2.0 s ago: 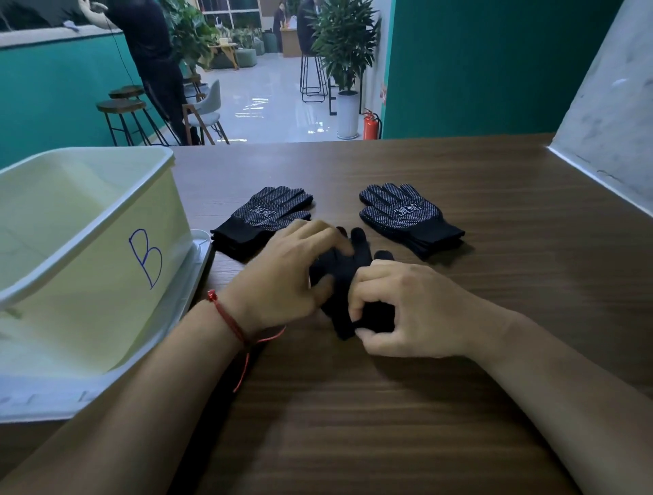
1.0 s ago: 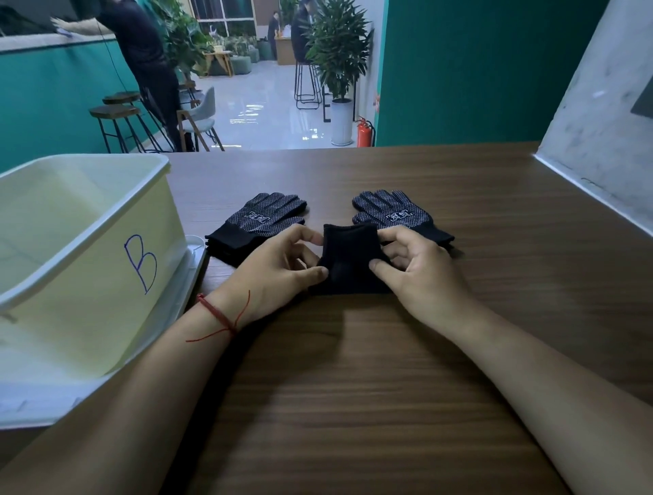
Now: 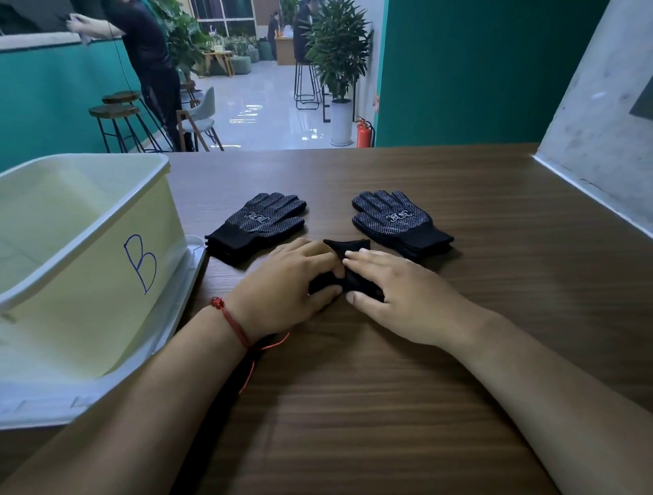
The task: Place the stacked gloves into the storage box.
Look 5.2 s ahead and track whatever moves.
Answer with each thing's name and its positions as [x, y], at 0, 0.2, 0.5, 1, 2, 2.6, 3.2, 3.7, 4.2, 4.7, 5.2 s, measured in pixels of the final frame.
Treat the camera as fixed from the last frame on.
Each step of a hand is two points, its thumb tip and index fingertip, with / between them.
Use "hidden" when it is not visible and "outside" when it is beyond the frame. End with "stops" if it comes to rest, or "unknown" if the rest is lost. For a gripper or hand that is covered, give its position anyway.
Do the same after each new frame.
pair of black gloves: [347, 272] [349, 273] [351, 259] [353, 268] [352, 258] [345, 258] [353, 259] [339, 250] [208, 228] [49, 228] hidden
left hand: [342, 291]/[341, 278] [341, 276]/[340, 270] [340, 262]/[338, 244] [339, 263]/[348, 242] [319, 261]/[338, 243] [331, 255]/[331, 238] [333, 254]/[324, 243] [321, 248]/[311, 240] [173, 208]/[183, 198] [8, 178]/[31, 173] [136, 136]/[169, 136]
right hand: [348, 289]/[342, 248] [347, 290]/[343, 259] [362, 259]/[359, 256] [370, 257]/[373, 255] [381, 258]/[374, 242] [374, 262]/[369, 240] [386, 234]/[380, 230] [364, 248]/[365, 225] [242, 270]/[252, 215] [160, 231]/[148, 185] [263, 212]/[257, 173]

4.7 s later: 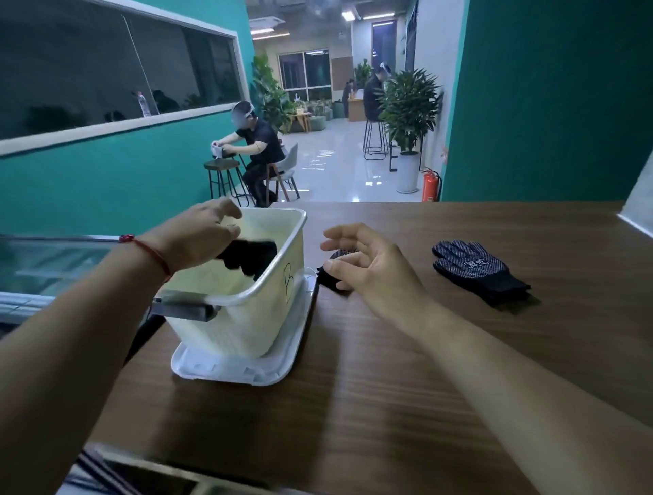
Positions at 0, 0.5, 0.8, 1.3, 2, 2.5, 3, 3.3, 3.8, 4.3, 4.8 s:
black dotted glove: [332, 272] [332, 272] [332, 272] [332, 272] [385, 280] [418, 321] [431, 335] stops
black dotted glove: [479, 269] [479, 269] [479, 269] [479, 269] [479, 269] [479, 269] [479, 269] [481, 267] [463, 266] [439, 274] [447, 283]
left hand: [237, 226]/[244, 223] [311, 204]/[326, 203] [357, 227]/[368, 228] [356, 278]/[350, 271] [373, 261]/[372, 264] [417, 311]/[412, 307] [433, 326]/[430, 313] [434, 326]/[430, 313] [425, 302]/[410, 313] [409, 294]/[403, 311] [410, 313]/[418, 303]
right hand: [328, 262]/[326, 235] [386, 255]/[384, 229] [420, 264]/[418, 241] [473, 287]/[465, 270] [486, 285]/[484, 281] [491, 286]/[490, 283] [491, 283]/[491, 286] [493, 268]/[497, 271] [470, 252]/[464, 243] [453, 286]/[439, 257] [450, 310]/[450, 305]

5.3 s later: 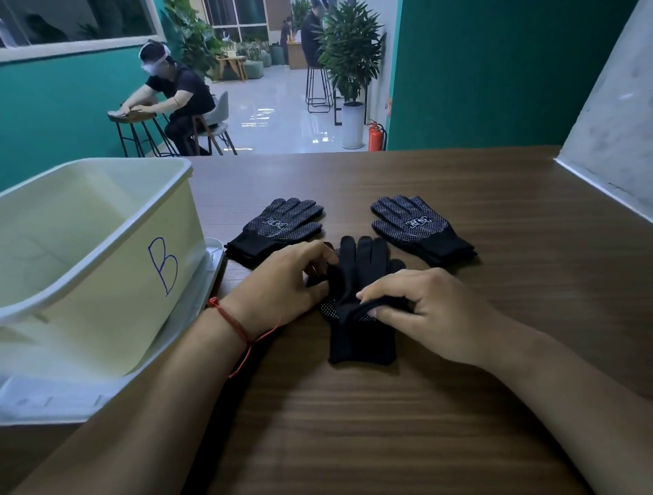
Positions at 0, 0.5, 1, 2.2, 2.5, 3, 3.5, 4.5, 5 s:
black dotted glove: [357, 322] [357, 325] [351, 316] [348, 312] [353, 310] [356, 324] [353, 311] [365, 279] [357, 285]
black dotted glove: [362, 286] [359, 294] [353, 299] [352, 299] [355, 300] [359, 289] [354, 302] [365, 279] [357, 285]
left hand: [323, 289]/[334, 266] [320, 281]/[331, 272] [310, 283]/[313, 276] [314, 280]/[327, 259] [307, 299]/[334, 305] [329, 306]/[337, 302] [316, 314]/[330, 305] [346, 294]/[338, 277] [344, 295]/[345, 256]
right hand: [372, 310]/[358, 296] [374, 326]/[358, 316] [384, 332]/[366, 322] [375, 343]/[358, 330] [371, 360]/[358, 329] [378, 304]/[412, 323] [372, 368]/[367, 337] [379, 284]/[381, 265] [380, 280]/[363, 268]

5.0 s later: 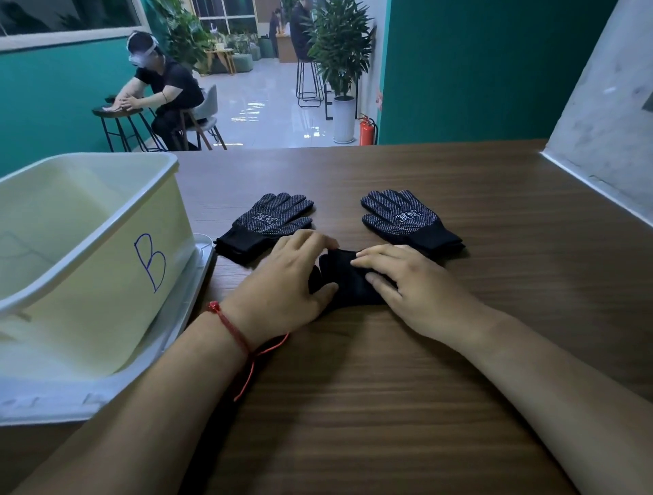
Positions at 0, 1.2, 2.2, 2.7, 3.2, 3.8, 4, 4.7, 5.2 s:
black dotted glove: [347, 279] [361, 266] [361, 262] [355, 259] [354, 261] [357, 255] [361, 248] [236, 205] outside
black dotted glove: [347, 279] [361, 266] [361, 262] [355, 259] [354, 261] [357, 255] [361, 248] [236, 205] outside
left hand: [334, 289]/[335, 251] [347, 256]/[346, 248] [341, 255]/[356, 244] [316, 224]/[334, 234] [337, 256]/[327, 226] [336, 250]/[329, 230] [347, 253]/[340, 244] [200, 203]/[208, 171] outside
right hand: [369, 274]/[353, 262] [384, 248]/[378, 244] [383, 258]/[374, 240] [383, 269]/[377, 260] [391, 248]/[389, 248] [383, 251]/[394, 236] [386, 247]/[398, 233] [282, 211]/[276, 178] outside

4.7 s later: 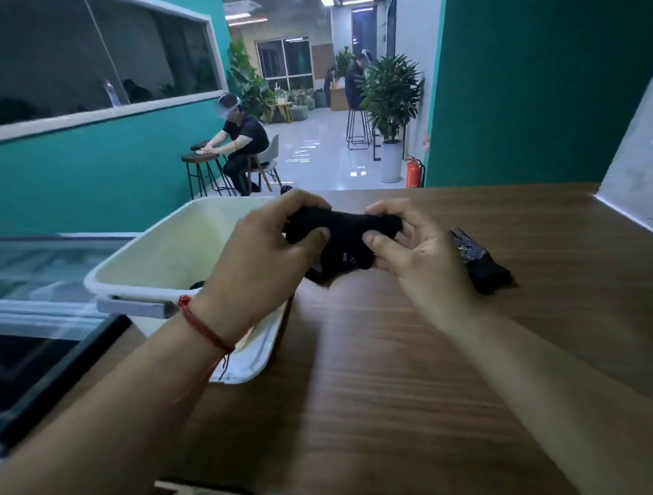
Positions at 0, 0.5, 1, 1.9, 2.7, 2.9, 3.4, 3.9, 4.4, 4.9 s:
black dotted glove: [344, 235] [176, 217] [212, 266] hidden hidden hidden hidden hidden hidden hidden
black dotted glove: [344, 235] [176, 217] [212, 266] hidden hidden hidden hidden hidden hidden hidden
black dotted glove: [342, 248] [342, 248] [342, 248] [342, 248] [409, 282] [417, 293] [407, 297] [412, 300] [407, 295] [407, 295]
black dotted glove: [471, 256] [471, 256] [471, 256] [471, 256] [471, 256] [471, 256] [471, 256] [452, 257] [424, 242] [390, 274]
left hand: [321, 233]/[330, 213] [150, 212]/[170, 198] [201, 225]/[223, 219] [327, 263]/[322, 267] [420, 296]/[404, 303] [418, 292]/[404, 301] [403, 296]/[396, 299] [415, 288]/[400, 302] [394, 244]/[431, 261] [363, 229]/[408, 255]
right hand: [368, 239]/[368, 218] [207, 207]/[202, 197] [263, 222]/[241, 228] [461, 275]/[450, 266] [470, 270]/[461, 260] [469, 271]/[463, 260] [473, 268]/[474, 273] [480, 237]/[478, 250] [445, 238]/[424, 234] [420, 292]/[394, 280]

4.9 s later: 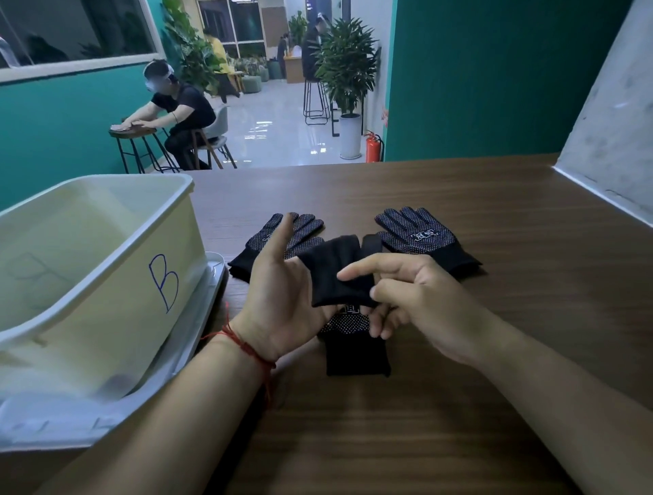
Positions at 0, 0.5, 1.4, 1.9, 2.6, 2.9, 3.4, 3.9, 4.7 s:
black dotted glove: [355, 327] [355, 327] [355, 327] [355, 327] [355, 327] [355, 327] [355, 327] [358, 317] [364, 297]
black dotted glove: [339, 272] [348, 300] [350, 308] [347, 308] [349, 311] [349, 312] [348, 312] [350, 306] [360, 294]
left hand: [301, 215]/[362, 245] [309, 222]/[363, 257] [325, 229]/[370, 260] [287, 217]/[302, 220] [311, 319]/[325, 312] [317, 323]/[329, 311] [315, 324]/[324, 320] [330, 351]/[341, 326] [347, 278]/[315, 310]
right hand: [377, 293]/[343, 281] [379, 334]/[362, 348] [367, 319]/[366, 318] [355, 350]/[345, 342] [356, 366]/[352, 351] [357, 362]/[351, 351] [356, 368]/[352, 351] [364, 343]/[367, 338] [371, 307]/[358, 283]

